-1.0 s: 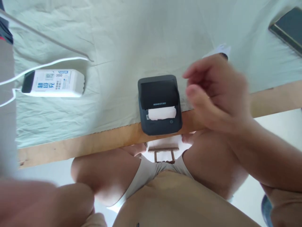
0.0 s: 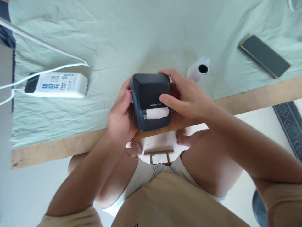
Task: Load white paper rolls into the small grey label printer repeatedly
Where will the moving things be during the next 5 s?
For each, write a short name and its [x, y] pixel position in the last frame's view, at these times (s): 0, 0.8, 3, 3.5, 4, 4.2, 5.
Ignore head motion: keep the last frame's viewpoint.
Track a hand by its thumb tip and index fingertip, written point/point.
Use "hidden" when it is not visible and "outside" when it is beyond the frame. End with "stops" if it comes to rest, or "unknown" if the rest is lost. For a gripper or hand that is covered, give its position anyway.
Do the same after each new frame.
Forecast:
small grey label printer: [151, 103] [157, 106] stops
thin white paper roll with wide black core: [199, 71] [199, 71] [188, 81] [190, 81] [174, 89] [165, 94] [160, 101]
white paper roll with narrow core: hidden [158, 118] [224, 64] stops
left hand: [132, 83]/[141, 80] [136, 90]/[145, 97] [137, 85]/[150, 98] [140, 87]/[152, 97] [141, 88]/[150, 98] [140, 87]/[148, 98] [153, 107]/[139, 82]
right hand: [155, 99]/[153, 78] [162, 109]/[166, 78] [186, 89]/[182, 74] [176, 93]/[179, 74] unknown

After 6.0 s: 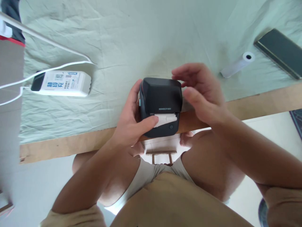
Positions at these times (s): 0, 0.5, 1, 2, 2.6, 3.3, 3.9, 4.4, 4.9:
thin white paper roll with wide black core: [165, 119] hidden hidden [165, 105] [209, 73] [192, 79] stops
white paper roll with narrow core: [238, 65] [238, 65] [238, 65] [238, 65] [238, 65] [236, 65] [249, 49] [168, 86] [157, 89]
left hand: [163, 112]/[144, 82] [157, 92]/[157, 90] [130, 82]/[148, 97] unknown
right hand: [181, 91]/[175, 73] [168, 111]/[163, 78] [171, 105]/[170, 84] [165, 107]/[160, 99] [184, 81]/[193, 77] [218, 75]/[230, 54] [225, 66]/[256, 33] [171, 92]/[174, 98] [164, 95]/[176, 98]

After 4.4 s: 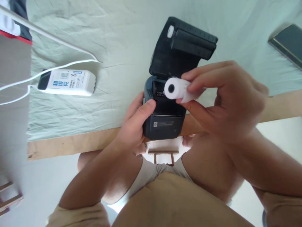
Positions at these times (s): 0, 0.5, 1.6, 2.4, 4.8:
white paper roll with narrow core: [182, 90] [172, 94] [168, 91] [169, 109] hidden
left hand: [155, 90]/[160, 99] [159, 95]/[162, 95] [154, 94]/[160, 100] [169, 123]/[155, 88] [156, 94]/[162, 97]
right hand: [178, 93]/[182, 100] [171, 97]/[184, 100] [170, 94]/[177, 102] [196, 91]/[217, 45] unknown

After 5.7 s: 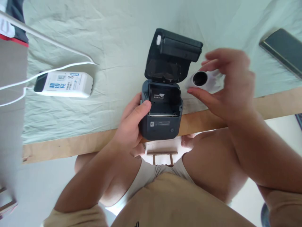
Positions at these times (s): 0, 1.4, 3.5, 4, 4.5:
thin white paper roll with wide black core: [198, 81] [165, 113] [167, 106] [222, 80] [212, 82]
left hand: [152, 95]/[158, 98] [165, 118]/[149, 86] [149, 94]/[163, 96] [136, 81]/[163, 102] [123, 94]/[161, 92]
right hand: [181, 93]/[194, 68] [201, 97]/[205, 56] [172, 109]/[163, 93] [216, 78]/[207, 72] [200, 84]/[201, 83]

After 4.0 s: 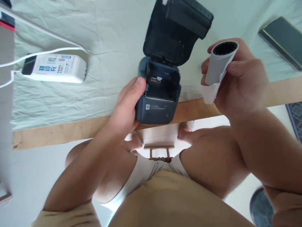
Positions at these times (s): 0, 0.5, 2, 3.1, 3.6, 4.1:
thin white paper roll with wide black core: [219, 65] [210, 66] [185, 72] [187, 66] stops
white paper roll with narrow core: [222, 49] [222, 49] [222, 49] [222, 49] [221, 54] [179, 80]
left hand: [128, 58]/[158, 86] [115, 72]/[157, 77] [143, 77]/[152, 81] [145, 76]/[155, 77] [142, 75]/[155, 78] [139, 86]/[152, 76]
right hand: [213, 62]/[205, 56] [196, 64]/[198, 69] [186, 84]/[174, 66] [186, 82]/[185, 54] [200, 67]/[208, 43] [170, 86]/[168, 74]

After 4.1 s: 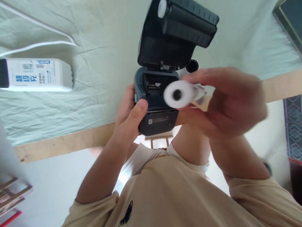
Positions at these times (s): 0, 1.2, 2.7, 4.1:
white paper roll with narrow core: [182, 94] [161, 103] hidden [163, 105]
left hand: [138, 101]/[151, 85] [158, 121]/[146, 83] [117, 79]/[142, 82] [137, 89]/[153, 93]
right hand: [172, 100]/[170, 88] [184, 93]/[213, 27] [182, 101]/[179, 105] [173, 86]/[168, 85]

